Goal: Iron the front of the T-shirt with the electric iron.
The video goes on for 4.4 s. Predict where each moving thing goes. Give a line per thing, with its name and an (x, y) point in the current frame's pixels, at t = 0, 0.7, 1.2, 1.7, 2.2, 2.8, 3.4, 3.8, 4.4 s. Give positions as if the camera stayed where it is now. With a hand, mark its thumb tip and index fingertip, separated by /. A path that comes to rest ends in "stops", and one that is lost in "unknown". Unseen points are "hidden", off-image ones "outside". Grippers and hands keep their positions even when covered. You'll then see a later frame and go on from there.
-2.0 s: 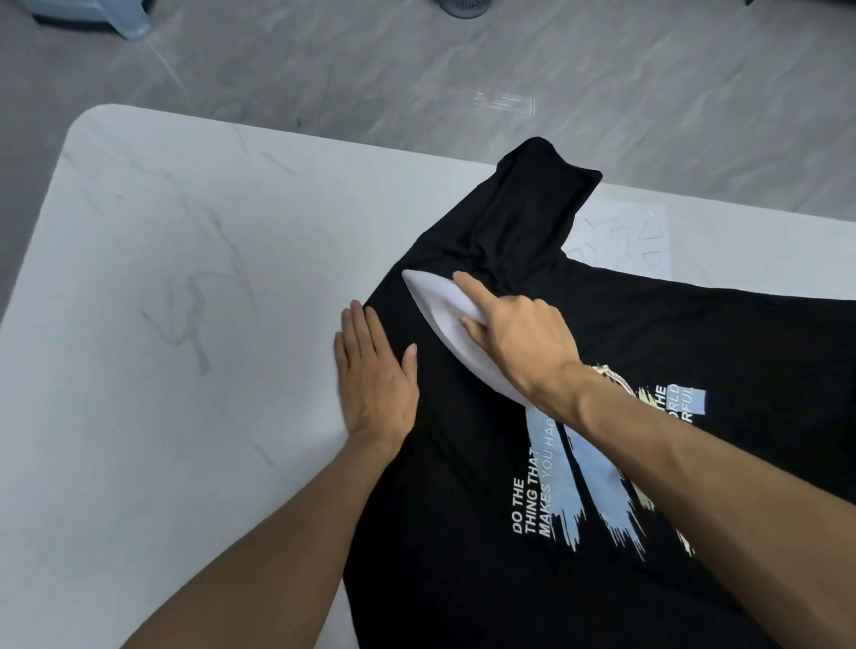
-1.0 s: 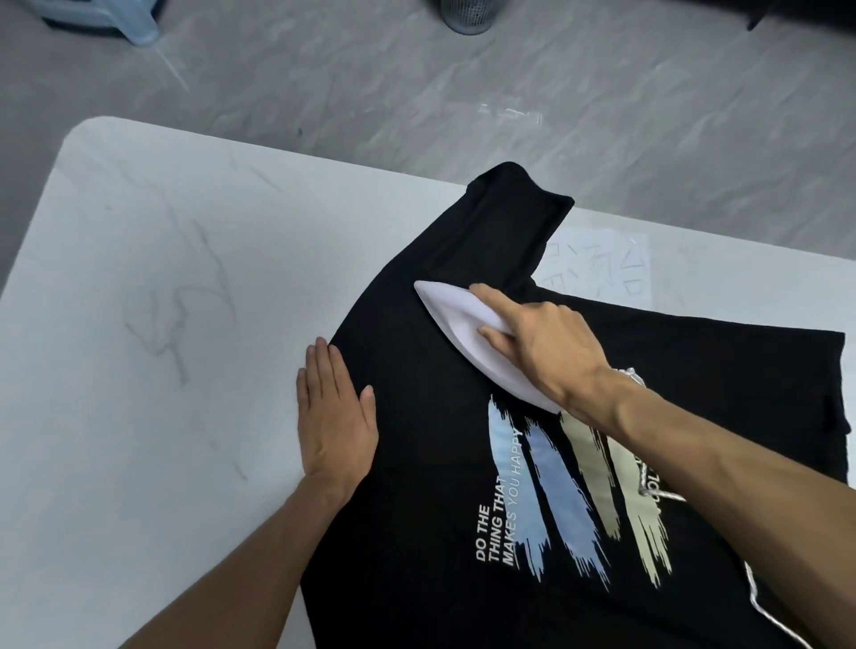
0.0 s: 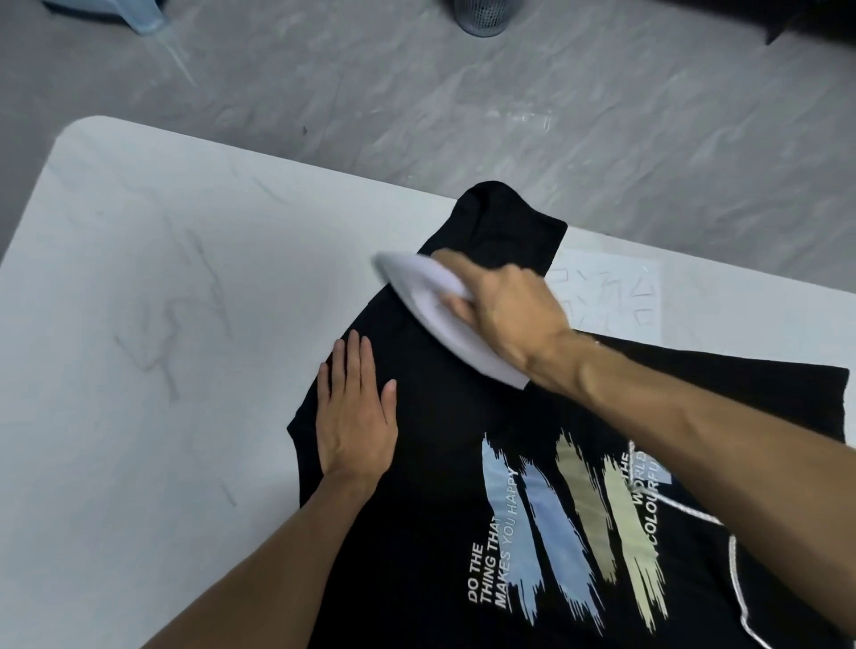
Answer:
white electric iron: (457, 314) (443, 325) (492, 257) (525, 224) (451, 346) (445, 322) (479, 259) (499, 233) (432, 323)
left hand: (385, 378)/(353, 343) (380, 375)/(346, 341) (383, 376)/(350, 340) (383, 378)/(351, 341) (375, 419)/(335, 383) (376, 405)/(334, 370) stops
right hand: (448, 293)/(435, 254) (430, 299)/(440, 281) (483, 221)/(503, 212) (533, 177)/(549, 171) (435, 315)/(443, 297) (438, 285)/(450, 277) (469, 223)/(489, 209) (500, 188)/(517, 182) (429, 296)/(433, 282)

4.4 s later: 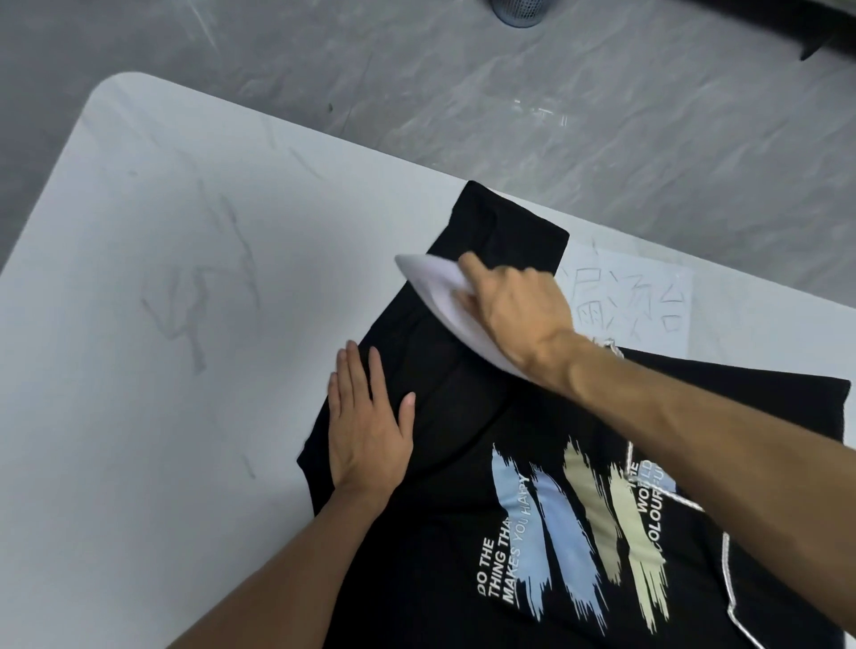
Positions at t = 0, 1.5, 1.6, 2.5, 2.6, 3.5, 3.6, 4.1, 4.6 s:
white electric iron: (468, 312) (574, 407) (584, 425) (532, 401) (555, 409) (597, 410) (567, 409) (632, 413) (599, 411)
left hand: (403, 389)/(362, 353) (446, 249)/(428, 247) (445, 225)/(440, 230) (394, 381)/(369, 337) (392, 381)/(367, 338) (444, 364)/(424, 323) (459, 365)/(450, 324) (492, 361)/(458, 319) (488, 363)/(471, 320)
right hand: (468, 284)/(473, 270) (597, 373)/(605, 335) (602, 386)/(604, 351) (542, 373)/(532, 327) (558, 378)/(552, 332) (595, 383)/(596, 337) (567, 384)/(567, 337) (649, 389)/(649, 348) (595, 383)/(591, 336)

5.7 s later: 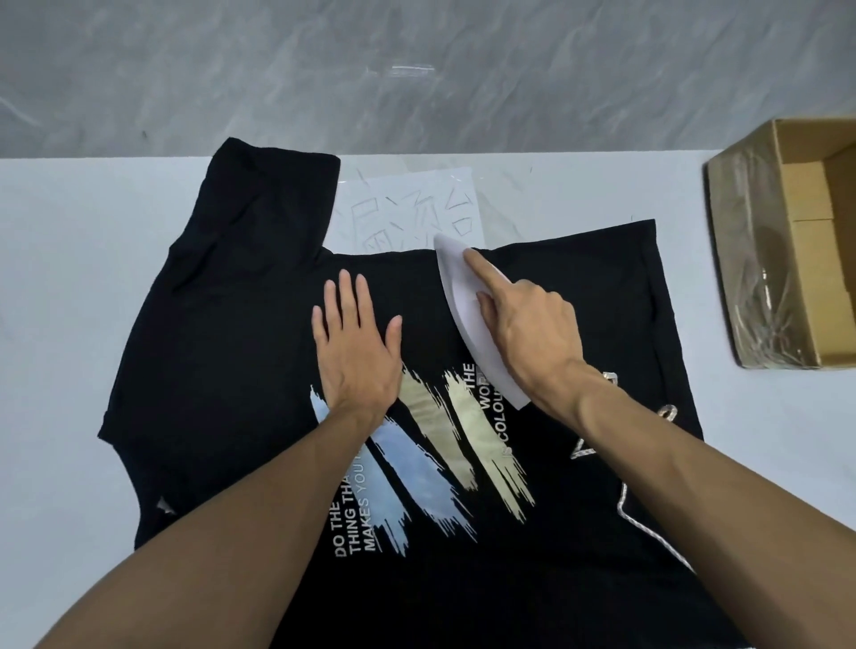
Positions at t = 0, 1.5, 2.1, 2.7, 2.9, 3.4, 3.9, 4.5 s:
white electric iron: (484, 321) (579, 326) (669, 296) (678, 298) (677, 307) (561, 447) (619, 423) (572, 427)
left hand: (390, 316)/(350, 280) (486, 301)/(461, 262) (494, 302)/(466, 261) (490, 302)/(466, 262) (482, 305)/(461, 262) (484, 395)/(474, 348) (488, 405)/(466, 359) (485, 405)/(467, 359)
right hand: (498, 280)/(479, 240) (588, 293)/(574, 247) (686, 255)/(688, 213) (699, 258)/(703, 219) (689, 275)/(697, 224) (566, 417)/(575, 362) (633, 392)/(630, 345) (582, 417)/(575, 356)

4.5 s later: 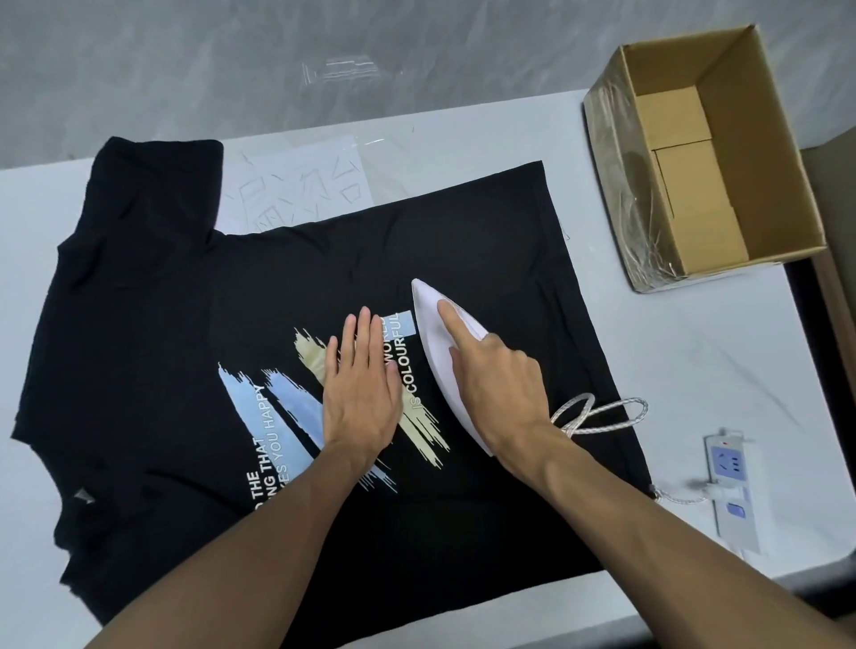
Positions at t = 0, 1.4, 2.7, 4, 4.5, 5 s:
white electric iron: (459, 364) (538, 345) (578, 360) (585, 425) (598, 419) (358, 512)
left hand: (386, 359)/(365, 317) (397, 356)/(367, 318) (387, 359)/(368, 318) (416, 414)/(389, 372) (417, 413)/(391, 370) (158, 520)/(112, 499)
right hand: (470, 354)/(451, 295) (561, 321)/(548, 269) (592, 333)/(594, 284) (604, 400)/(603, 349) (618, 390)/(637, 344) (343, 475)/(348, 435)

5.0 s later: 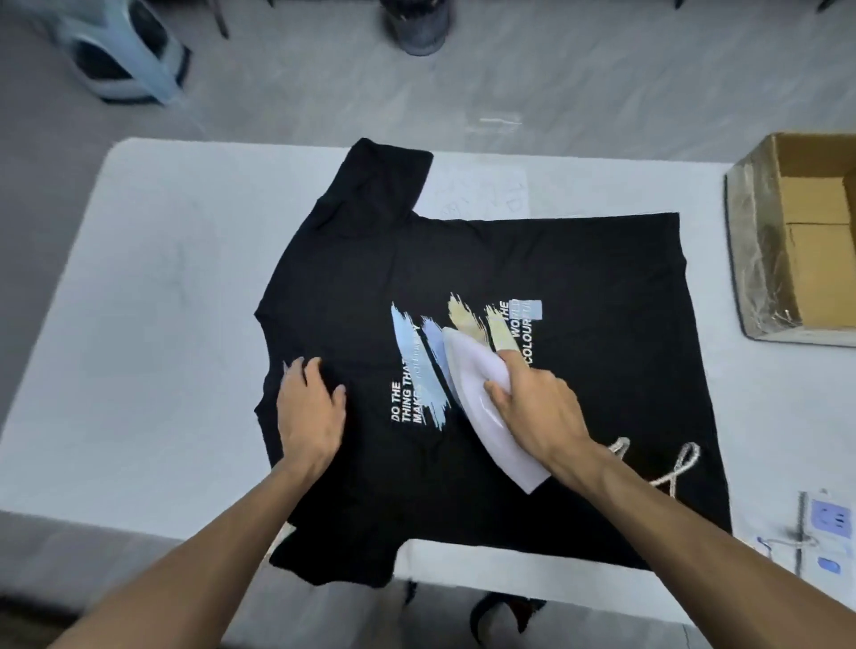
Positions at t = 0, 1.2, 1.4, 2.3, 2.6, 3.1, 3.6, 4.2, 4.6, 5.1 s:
white electric iron: (492, 408) (398, 243) (411, 222) (353, 263) (353, 265) (317, 324) (315, 335) (330, 320) (305, 374) (314, 346)
black printed T-shirt: (448, 368) (462, 369) (460, 364) (442, 343) stops
left hand: (337, 385)/(313, 362) (278, 256)/(282, 261) (282, 244)/(288, 244) (247, 368)/(241, 373) (237, 381)/(222, 359) (260, 333)/(261, 307) (309, 268)/(318, 236) (298, 281)/(308, 250) (295, 274)/(310, 249) (339, 266)/(365, 246)
right hand: (492, 376)/(496, 355) (388, 226)/(392, 213) (403, 201)/(405, 187) (341, 244)/(344, 230) (339, 241)/(349, 226) (319, 307)/(321, 272) (331, 327)/(340, 283) (334, 291)/(357, 272) (298, 363)/(310, 333) (311, 331)/(326, 304)

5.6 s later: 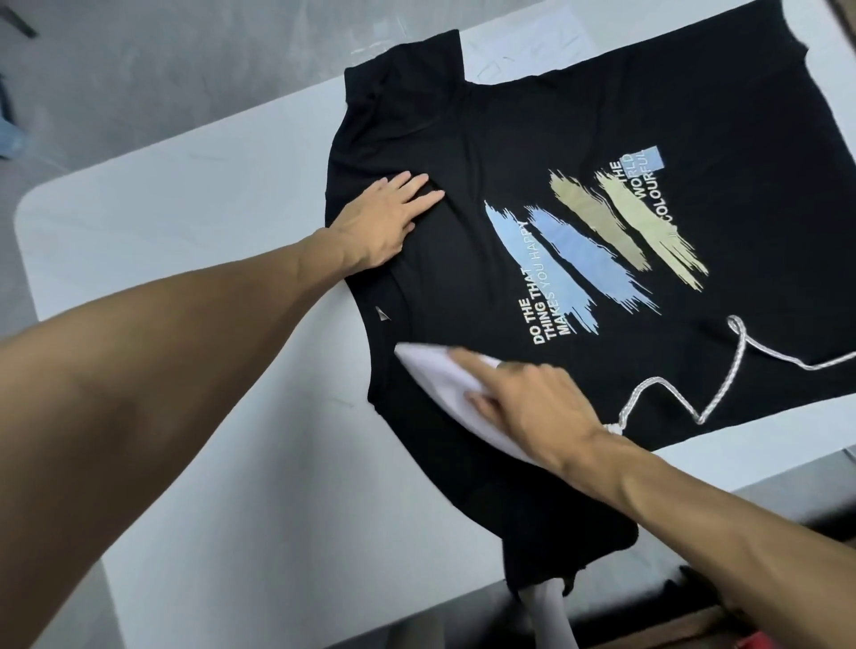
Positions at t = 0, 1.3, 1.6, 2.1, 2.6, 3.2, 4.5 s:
white electric iron: (479, 396) (489, 433) (504, 434) (516, 459) (479, 320) (476, 288) (615, 233)
left hand: (409, 216)/(437, 183) (431, 286)/(426, 219) (432, 284)/(425, 221) (430, 283)/(424, 221) (423, 294)/(401, 260) (421, 296)/(396, 261) (462, 258)/(429, 225)
right hand: (469, 385)/(446, 340) (461, 454)/(423, 419) (478, 436)/(443, 394) (489, 460)/(454, 420) (481, 286)/(465, 238) (482, 272)/(462, 218) (641, 188)/(630, 143)

